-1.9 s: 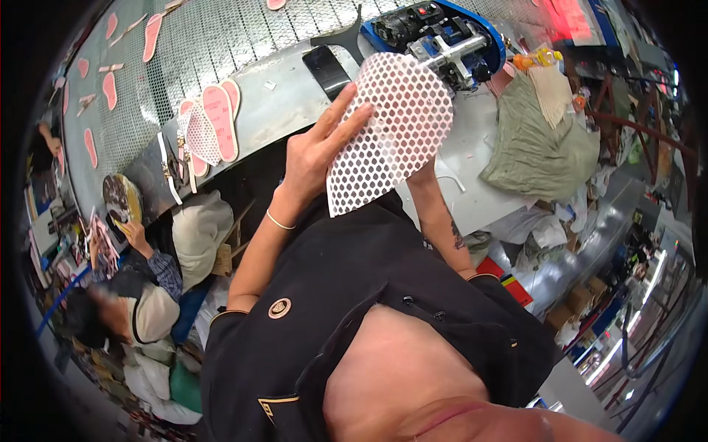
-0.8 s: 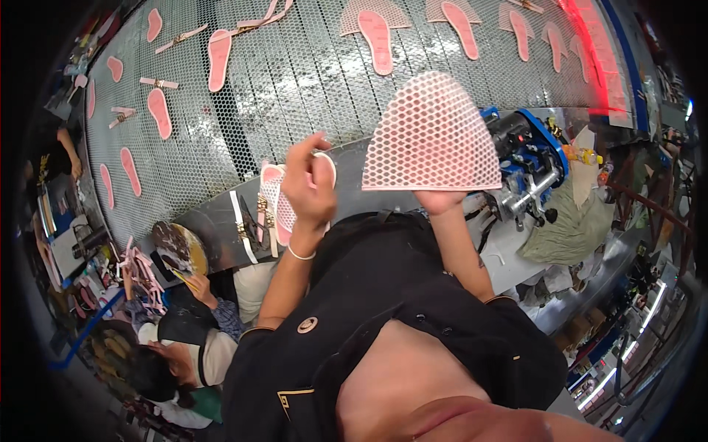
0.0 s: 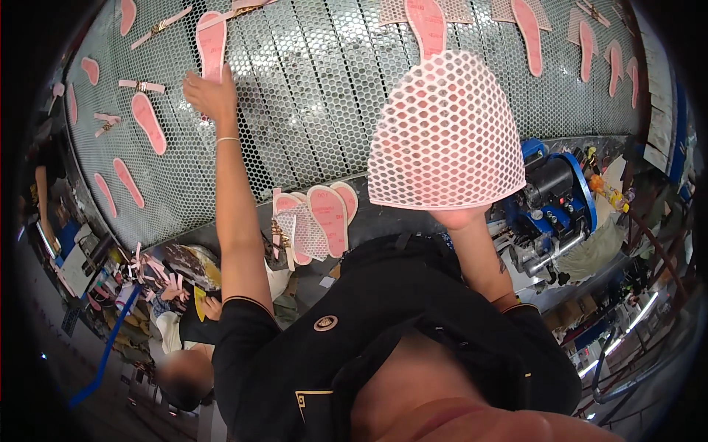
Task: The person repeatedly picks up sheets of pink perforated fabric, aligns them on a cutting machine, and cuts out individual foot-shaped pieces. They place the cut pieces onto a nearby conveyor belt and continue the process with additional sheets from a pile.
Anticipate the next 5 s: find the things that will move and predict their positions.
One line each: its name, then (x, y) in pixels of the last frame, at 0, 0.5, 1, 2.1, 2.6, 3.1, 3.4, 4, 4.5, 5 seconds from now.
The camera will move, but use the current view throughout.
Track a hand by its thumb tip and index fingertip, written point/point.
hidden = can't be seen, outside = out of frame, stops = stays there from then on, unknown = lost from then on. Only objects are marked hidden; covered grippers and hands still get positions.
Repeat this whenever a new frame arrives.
pink perforated mesh sheet: (446, 137) (404, 114) (360, 93) (403, 90) stops
pink foot-shaped insole: (211, 46) (224, 70) (211, 105) (376, 140) (419, 133) stops
pink perforated mesh sheet: hidden hidden hidden hidden (573, 186) (556, 153) (556, 184) (516, 309) (508, 303) (498, 305)
left hand: (228, 66)/(192, 71) (239, 101)/(212, 101) (240, 132)/(216, 137) (387, 164)/(368, 137) (412, 230)/(406, 230) (391, 266)/(393, 261) (399, 257)/(400, 250) (486, 296)/(514, 295) (477, 305)/(508, 310) (492, 298)/(505, 298)

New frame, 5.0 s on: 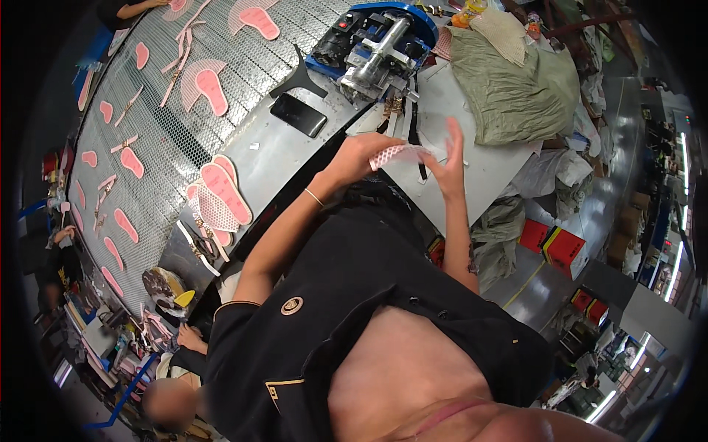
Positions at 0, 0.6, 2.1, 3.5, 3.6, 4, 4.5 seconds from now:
pink perforated mesh sheet: (399, 155) (381, 139) (338, 137) (223, 119) (236, 106) (193, 67) (180, 96)
pink foot-shaped insole: (133, 161) (133, 161) (133, 161) (133, 161) (133, 161) (136, 135) (148, 157)
left hand: (389, 154)/(400, 140) (370, 100)/(377, 112) (332, 140)/(317, 117) (243, 161)/(220, 134) (216, 152)/(195, 134) (149, 131)/(131, 144) (166, 163)/(145, 175)
right hand: (424, 148)/(440, 123) (411, 143)/(405, 140) (357, 125)/(355, 91) (272, 111)/(247, 116) (261, 89)/(237, 95) (217, 47)/(200, 57) (205, 95)/(195, 104)

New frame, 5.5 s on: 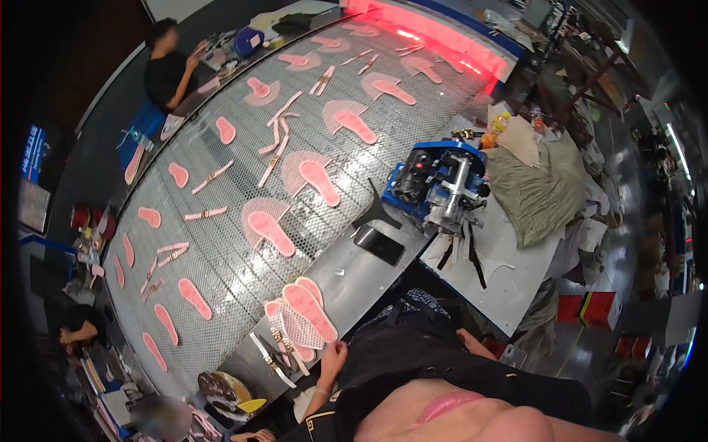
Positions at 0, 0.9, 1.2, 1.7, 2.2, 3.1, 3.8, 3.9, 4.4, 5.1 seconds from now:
stack of pink mesh sheets: (484, 168) (484, 168) (484, 168) (484, 168) (484, 168) (484, 168) (467, 163) (475, 161) (495, 175) (505, 258)
left hand: (343, 345)/(342, 346) (370, 382)/(370, 377) (366, 384)/(366, 379) (382, 380)/(383, 377) (370, 412)/(372, 409) (380, 378)/(381, 370) (374, 407)/(371, 400) (376, 400)/(373, 393) (381, 388)/(377, 382) (348, 340)/(349, 334)
right hand: (453, 344)/(451, 336) (483, 321)/(481, 314) (490, 336)/(488, 330) (488, 317)/(484, 310) (519, 361)/(511, 363) (480, 247)/(476, 243) (468, 173)/(467, 174) (475, 164)/(475, 165) (492, 182)/(490, 178) (498, 261)/(504, 259)

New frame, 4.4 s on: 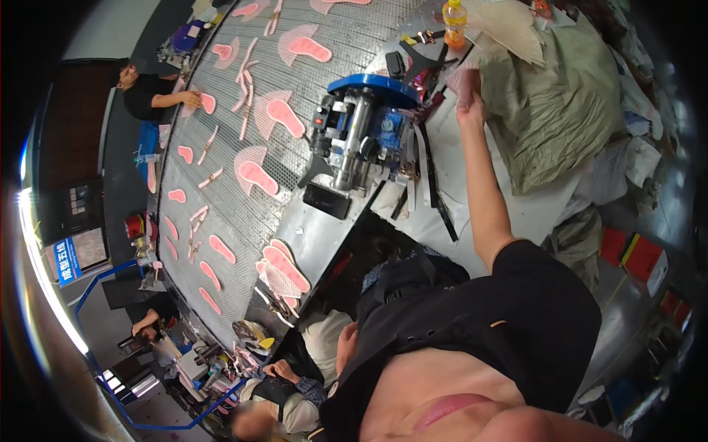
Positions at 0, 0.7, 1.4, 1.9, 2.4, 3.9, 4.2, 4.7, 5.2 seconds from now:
stack of pink mesh sheets: (464, 83) (474, 206) (464, 229) stops
orange drink bottle with yellow cap: (455, 24) (455, 24) (455, 24) (377, 13) (446, 11) (558, 220) (576, 200) (604, 194) hidden
large green woven sack: (556, 105) (556, 105) (556, 105) (556, 105) (556, 105) (555, 144) (549, 142) (548, 146) (530, 144)
left hand: (356, 331)/(355, 323) (329, 284)/(332, 277) (341, 273)/(344, 266) (342, 326)/(345, 322) (344, 321)/(346, 317) (497, 200)/(512, 183) (496, 199)/(507, 187) (460, 188)/(459, 186) (519, 63)/(506, 48)
right hand: (473, 88)/(471, 82) (479, 200)/(491, 196) (493, 226)/(501, 238) (396, 14)/outside (440, 36)/(455, 24) (550, 222)/(548, 228) (564, 203)/(566, 215) (591, 180)/(593, 177) (599, 113)/(603, 112)

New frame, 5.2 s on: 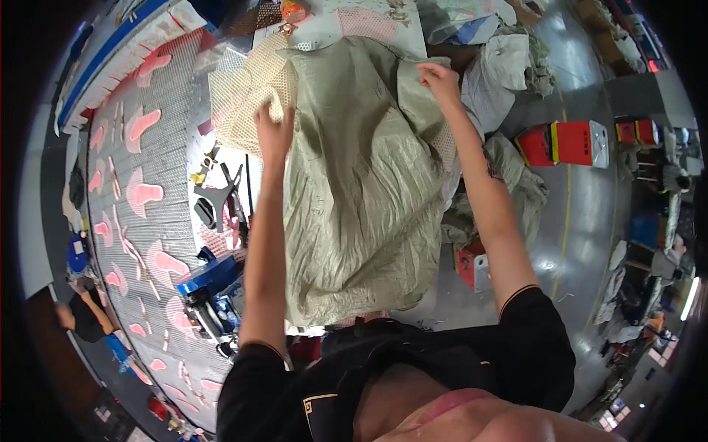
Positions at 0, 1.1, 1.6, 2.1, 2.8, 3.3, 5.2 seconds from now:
large green woven sack: (360, 182) (335, 149) (347, 169) (359, 190) (314, 156) (368, 160) (486, 257)

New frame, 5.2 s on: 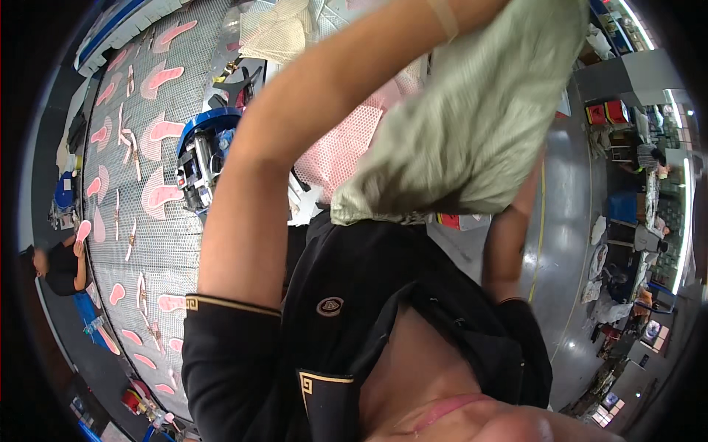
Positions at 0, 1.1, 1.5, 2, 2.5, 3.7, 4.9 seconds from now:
large green woven sack: (470, 133) (484, 95) (472, 49) (496, 114) (494, 141) (475, 150) (416, 10)
beige perforated mesh sheet: hidden (414, 49) (414, 49) (415, 53) (311, 13) (308, 21) (308, 21)
right hand: (530, 122)/(534, 104) (523, 95)/(515, 93) (487, 55)/(479, 49) (508, 112)/(501, 110) (508, 140)/(502, 139) (490, 147)/(484, 148) (451, 19)/(444, 24)

